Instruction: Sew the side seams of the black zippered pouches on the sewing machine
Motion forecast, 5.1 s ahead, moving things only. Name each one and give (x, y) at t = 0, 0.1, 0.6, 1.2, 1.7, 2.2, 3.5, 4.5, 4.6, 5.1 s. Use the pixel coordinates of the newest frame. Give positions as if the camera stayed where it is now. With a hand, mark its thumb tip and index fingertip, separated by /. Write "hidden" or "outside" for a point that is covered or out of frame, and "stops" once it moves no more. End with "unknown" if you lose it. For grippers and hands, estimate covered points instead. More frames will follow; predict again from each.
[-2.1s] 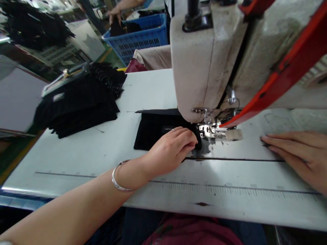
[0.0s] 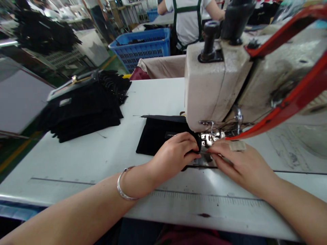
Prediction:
black zippered pouch: (168, 135) (167, 135) (168, 135) (169, 136) (171, 136) (172, 136) (169, 123) (172, 180) (183, 184) (183, 181)
left hand: (200, 154)/(199, 152) (201, 154)/(199, 153) (200, 153)/(200, 154) (196, 152)/(200, 150) (200, 160)/(203, 160) (198, 161)/(203, 161) (192, 139)/(199, 140) (191, 150)/(198, 144) (193, 153)/(199, 144) (191, 152)/(202, 146)
right hand: (214, 156)/(207, 153) (216, 154)/(209, 150) (213, 156)/(207, 153) (215, 170)/(206, 160) (212, 173)/(202, 163) (217, 172)/(208, 168) (209, 159)/(201, 145) (212, 164)/(200, 156) (213, 164)/(202, 160) (214, 170)/(202, 163)

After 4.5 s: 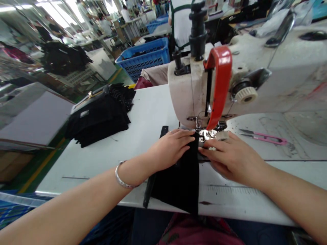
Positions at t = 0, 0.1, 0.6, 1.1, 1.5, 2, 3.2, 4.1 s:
black zippered pouch: (175, 174) (185, 177) (185, 174) (183, 164) (182, 157) (179, 164) stops
left hand: (191, 146)/(198, 140) (192, 148)/(198, 140) (191, 148)/(200, 142) (166, 171)/(159, 144) (164, 170)/(158, 145) (166, 178)/(169, 156) (195, 206)/(206, 203) (196, 212)/(207, 207)
right hand: (211, 157)/(199, 151) (211, 158)/(201, 155) (213, 163)/(202, 158) (207, 207)/(198, 189) (202, 168)/(200, 161) (205, 196)/(201, 195) (215, 217)/(207, 212) (217, 216)/(208, 208)

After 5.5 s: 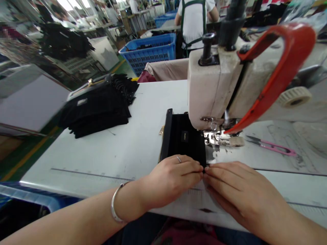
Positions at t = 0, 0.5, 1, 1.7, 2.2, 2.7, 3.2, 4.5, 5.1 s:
black zippered pouch: (183, 140) (183, 126) (181, 115) (178, 112) (180, 170) (181, 161) (174, 153) (173, 125) (174, 131)
left hand: (199, 181)/(205, 180) (198, 154)/(204, 155) (197, 135)/(200, 139) (195, 138)/(199, 137) (193, 156)/(205, 150) (196, 154)/(205, 148) (205, 180)/(209, 161) (197, 149)/(200, 141) (201, 151)/(203, 149)
right hand: (214, 188)/(203, 180) (209, 164)/(203, 155) (209, 152)/(205, 144) (210, 154)/(205, 148) (221, 161)/(205, 157) (219, 160)/(204, 152) (218, 159)/(207, 155) (212, 148)/(221, 151) (210, 153)/(206, 148)

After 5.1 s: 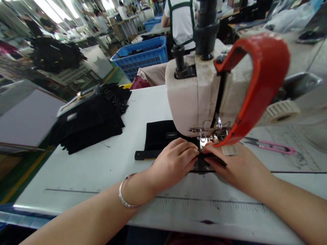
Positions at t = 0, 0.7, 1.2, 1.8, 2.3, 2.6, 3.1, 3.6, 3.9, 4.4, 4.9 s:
black zippered pouch: (169, 138) (169, 138) (169, 138) (170, 140) (169, 140) (169, 139) (169, 135) (169, 131) (169, 130) (169, 130) (164, 131)
left hand: (198, 157)/(200, 155) (198, 159)/(200, 159) (198, 155)/(198, 151) (198, 159)/(203, 158) (199, 157)/(202, 159) (197, 157)/(202, 159) (197, 150)/(201, 152) (196, 146)/(200, 148) (196, 145)/(200, 148) (195, 144)/(200, 147) (191, 144)/(199, 148)
right hand: (208, 159)/(204, 153) (209, 157)/(205, 159) (210, 155)/(206, 149) (211, 159)/(207, 158) (210, 157)/(205, 157) (209, 156)/(206, 158) (209, 150)/(206, 150) (210, 146)/(206, 147) (209, 146)/(205, 146) (208, 146)/(204, 146) (204, 148)/(201, 147)

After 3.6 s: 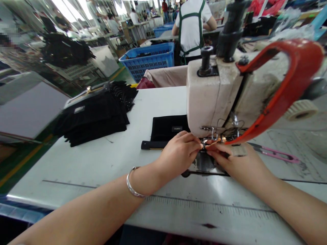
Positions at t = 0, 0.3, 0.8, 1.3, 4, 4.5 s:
black zippered pouch: (88, 109) (88, 109) (88, 109) (88, 109) (203, 242) (203, 242)
left hand: (200, 148)/(204, 150) (200, 147)/(204, 151) (198, 145)/(203, 149) (195, 146)/(202, 150) outside outside/(168, 237)

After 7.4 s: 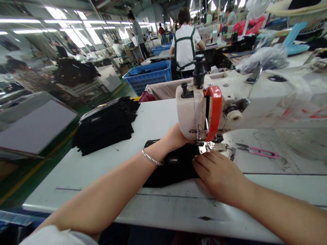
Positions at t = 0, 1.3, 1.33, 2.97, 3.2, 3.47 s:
black zippered pouch: (173, 165) (173, 164) (174, 166) (175, 160) stops
left hand: (197, 138)/(198, 132) (185, 159)/(188, 155) (184, 159)/(188, 154) (181, 168)/(200, 155) stops
right hand: (197, 172)/(191, 163) (207, 171)/(199, 162) (206, 171)/(198, 162) unknown

